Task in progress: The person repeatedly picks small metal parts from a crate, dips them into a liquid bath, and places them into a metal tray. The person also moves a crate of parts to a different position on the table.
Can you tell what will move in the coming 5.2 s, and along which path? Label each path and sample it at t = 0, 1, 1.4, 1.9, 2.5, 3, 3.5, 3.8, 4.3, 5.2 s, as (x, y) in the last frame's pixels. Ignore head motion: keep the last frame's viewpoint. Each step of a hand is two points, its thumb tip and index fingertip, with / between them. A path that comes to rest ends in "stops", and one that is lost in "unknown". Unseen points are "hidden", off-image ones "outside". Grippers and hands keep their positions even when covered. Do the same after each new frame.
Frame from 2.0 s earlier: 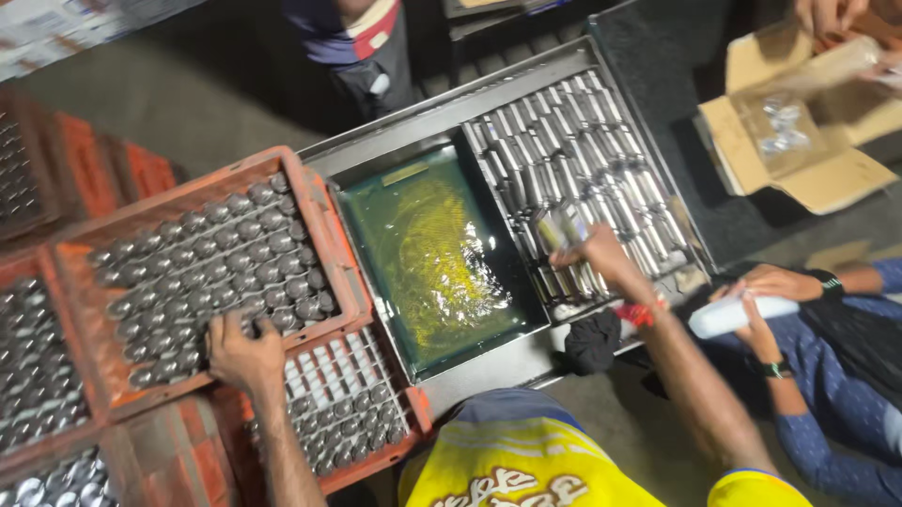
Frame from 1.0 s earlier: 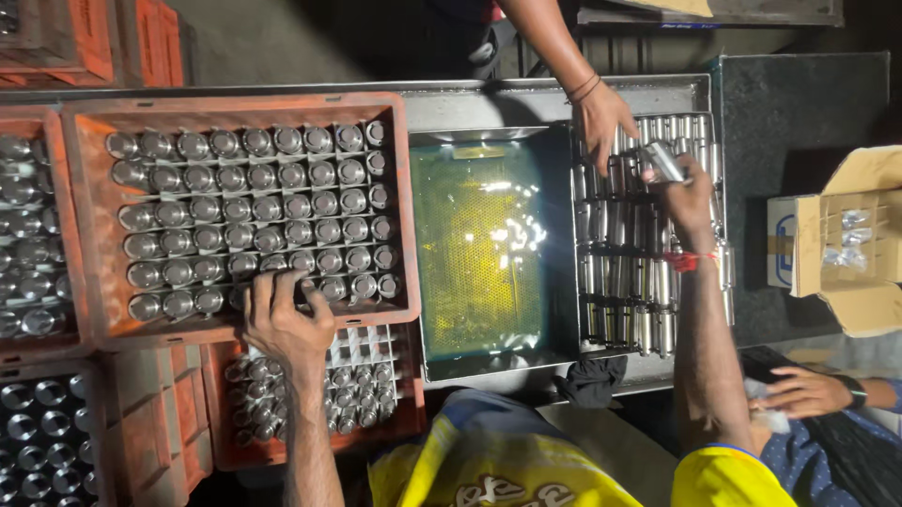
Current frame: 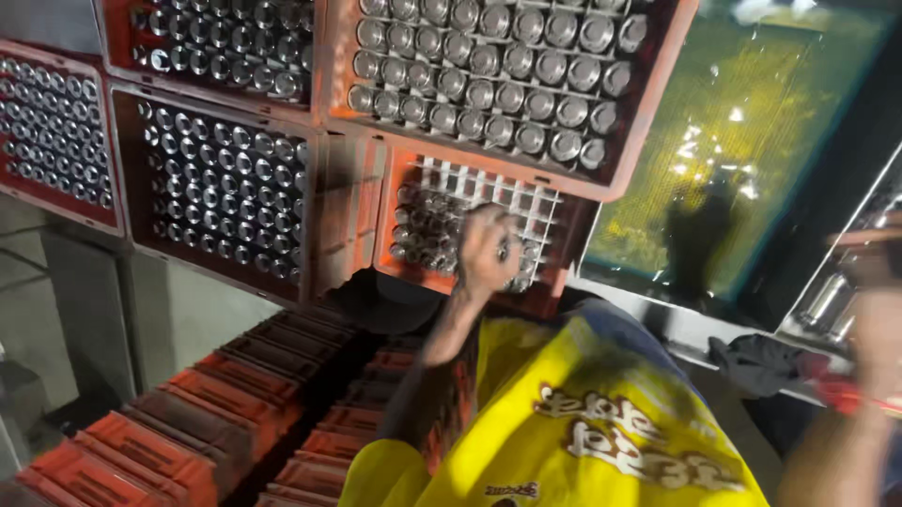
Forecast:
bunch of shiny steel cylinders: hidden (530, 270) (727, 221) (725, 200) (785, 233) outside outside hidden hidden hidden
left hand: (507, 221)/(511, 211) (519, 282)/(539, 247) (490, 58)/(480, 26) (470, 68)/(463, 63) (453, 75)/(450, 70) (437, 86)/(439, 80) (436, 92)/(442, 85) (461, 84)/(457, 71) (514, 254)/(539, 233) (585, 182)/(590, 151)
right hand: (799, 263)/(811, 255) (542, 325)/(590, 279) (732, 240)/(777, 203) (738, 201)/(774, 178) (751, 251)/(786, 228) outside outside outside (654, 297)/(657, 294) (688, 259)/(726, 228)

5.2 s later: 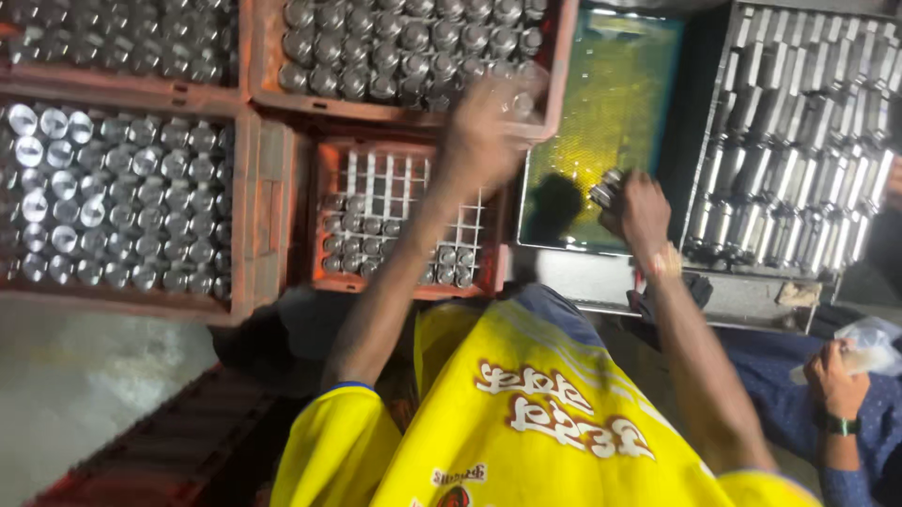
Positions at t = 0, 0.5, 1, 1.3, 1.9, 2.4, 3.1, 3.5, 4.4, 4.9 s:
bunch of shiny steel cylinders: (609, 190) (610, 178) (717, 169) (856, 110) (771, 57) hidden hidden hidden hidden hidden
bunch of shiny steel cylinders: hidden hidden hidden hidden hidden hidden (343, 208) (337, 201) (618, 190) (622, 199)
left hand: (528, 120)/(530, 88) (425, 36)/(409, 3) (393, 52)/(389, 38) (379, 63)/(381, 53) (377, 67)/(380, 54) (447, 209)/(447, 183) (356, 204)/(375, 196) (349, 193)/(360, 190) (410, 26)/outside (402, 45)/(387, 30)
right hand: (601, 213)/(623, 178) (601, 188)/(624, 156) (706, 183)/(713, 172) (845, 106)/(861, 104) (758, 53)/(796, 24) unknown

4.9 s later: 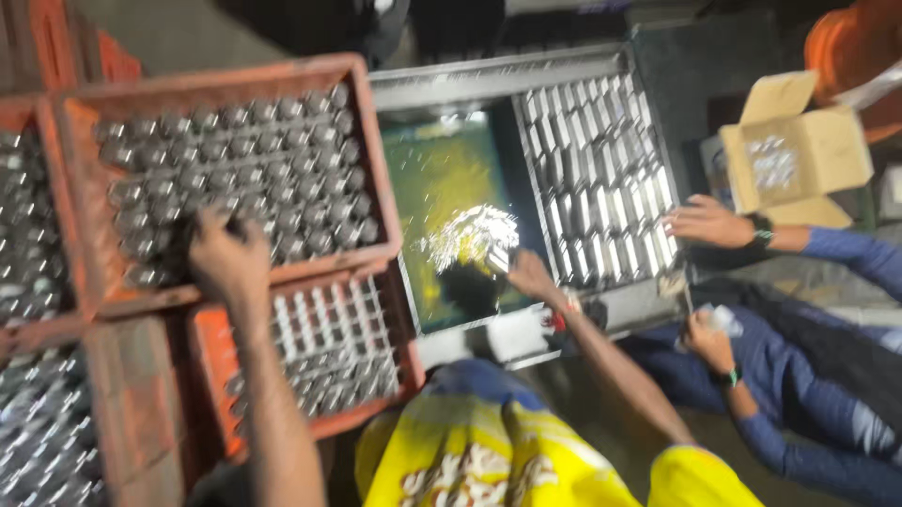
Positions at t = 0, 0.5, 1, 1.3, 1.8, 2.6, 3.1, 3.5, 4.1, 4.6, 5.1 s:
bunch of shiny steel cylinders: (500, 259) (582, 102) (593, 99) (604, 111) hidden hidden hidden hidden hidden hidden hidden
bunch of shiny steel cylinders: hidden hidden hidden hidden hidden (386, 363) (486, 266) (478, 257) (614, 87) (613, 115) hidden
left hand: (245, 212)/(225, 205) (224, 229)/(211, 219) (221, 231)/(210, 222) (219, 227)/(208, 224) (349, 360)/(345, 334) (380, 379)/(382, 342) (255, 200)/(230, 176) (251, 215)/(246, 205) (214, 235)/(216, 228) (207, 248)/(209, 241) (336, 308)/(337, 299)
right hand: (497, 274)/(505, 260) (576, 103)/(593, 112) (577, 105)/(599, 103) (581, 126)/(603, 99) (503, 269)/(508, 267) (413, 400)/(431, 338) (490, 275)/(490, 238) (482, 275)/(493, 240) (592, 101)/(605, 107) (598, 111)/(619, 96) (550, 230)/(555, 232)

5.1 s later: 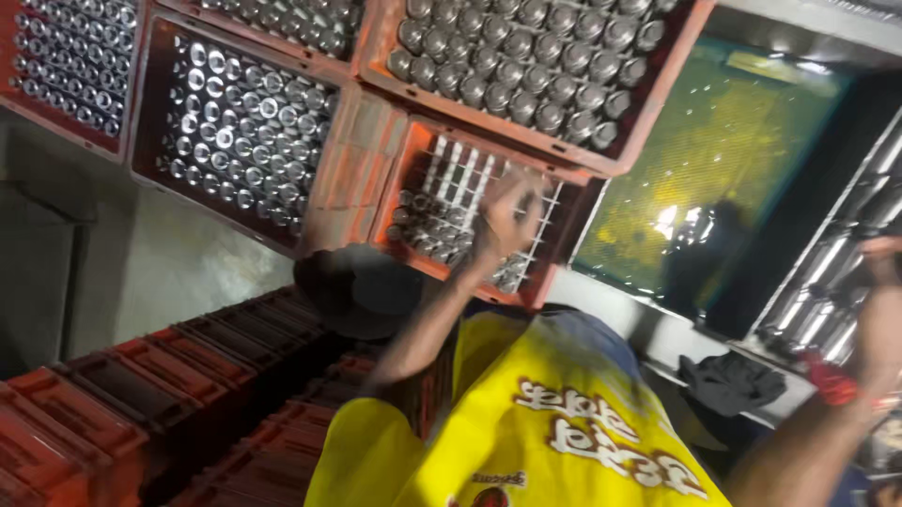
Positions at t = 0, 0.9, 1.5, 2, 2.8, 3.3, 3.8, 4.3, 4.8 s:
bunch of shiny steel cylinders: hidden (503, 245) (710, 241) (729, 251) outside outside hidden hidden hidden
left hand: (527, 188)/(534, 181) (501, 261)/(519, 227) (531, 33)/(518, 9) (512, 59)/(506, 54) (477, 55)/(476, 43) (463, 69)/(470, 47) (500, 256)/(514, 233) (423, 198)/(443, 191) (464, 235)/(484, 222)
right hand: (817, 268)/(820, 274) (539, 307)/(590, 262) (713, 235)/(744, 223) (713, 258)/(740, 246) outside outside (796, 345)/(803, 345) (662, 320)/(663, 321) (555, 299)/(594, 260)

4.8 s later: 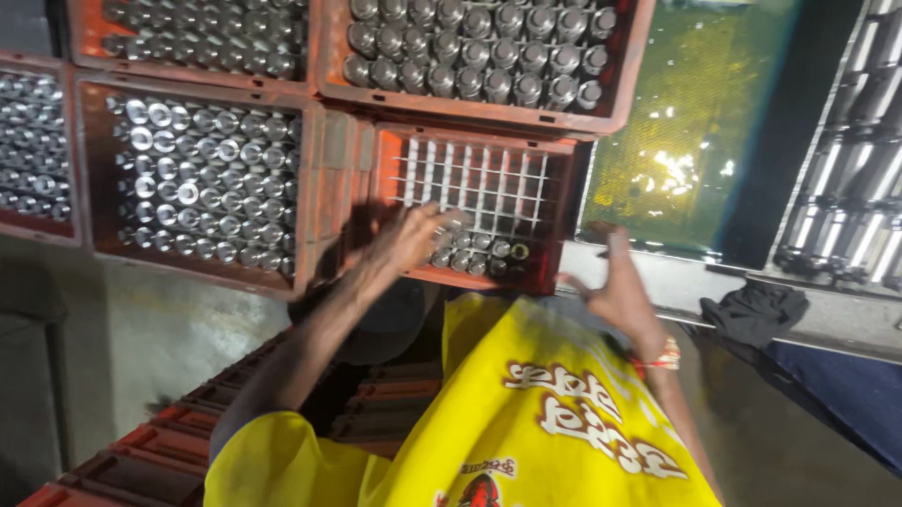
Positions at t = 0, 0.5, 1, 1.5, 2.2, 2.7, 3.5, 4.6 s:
bunch of shiny steel cylinders: (448, 225) (677, 193) (671, 195) outside outside hidden hidden hidden
bunch of shiny steel cylinders: hidden hidden hidden hidden hidden hidden (601, 263) (707, 205)
left hand: (453, 236)/(470, 217) (508, 71)/(502, 38) (456, 57)/(448, 32) (416, 66)/(422, 42) (428, 88)/(434, 66) (494, 247)/(512, 226) (589, 271)/(607, 240) (428, 41)/(430, 29)
right hand: (562, 278)/(592, 229) (693, 199)/(709, 172) (670, 217)/(698, 197) outside outside unknown

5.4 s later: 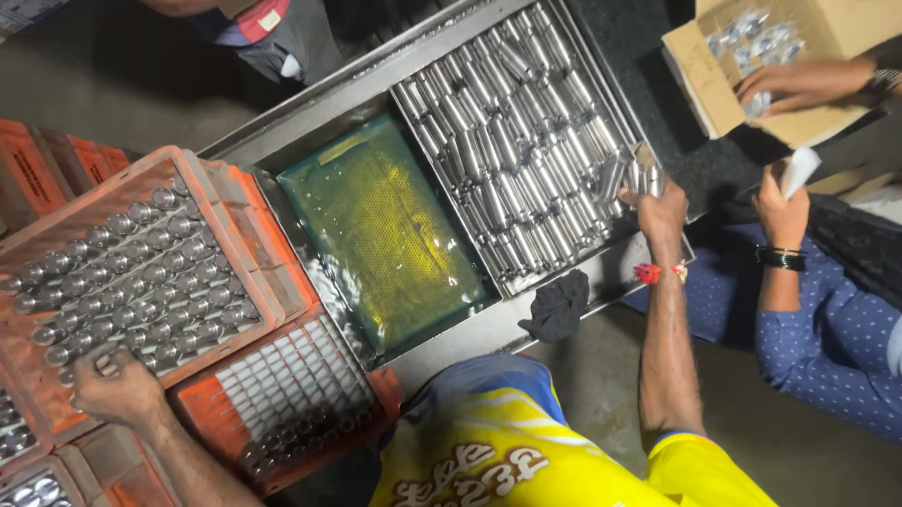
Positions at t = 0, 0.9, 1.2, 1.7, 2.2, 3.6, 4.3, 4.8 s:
bunch of shiny steel cylinders: (644, 179) (660, 188) (613, 177) (636, 168) hidden hidden hidden hidden
bunch of shiny steel cylinders: hidden hidden hidden hidden hidden (383, 351) (415, 263) (602, 178)
left hand: (117, 360)/(114, 345) (117, 363)/(116, 348) (114, 360)/(115, 345) (114, 357)/(112, 344) (159, 361)/(152, 355) (353, 386)/(337, 345) (151, 320)/(128, 316) (130, 341)/(121, 341)
right hand: (623, 192)/(639, 177) (642, 194)/(648, 178) (597, 182)/(622, 171) (604, 170)/(628, 162) (625, 142)/(638, 138) (405, 350)/(400, 321) (419, 267)/(427, 254) (578, 195)/(591, 188)

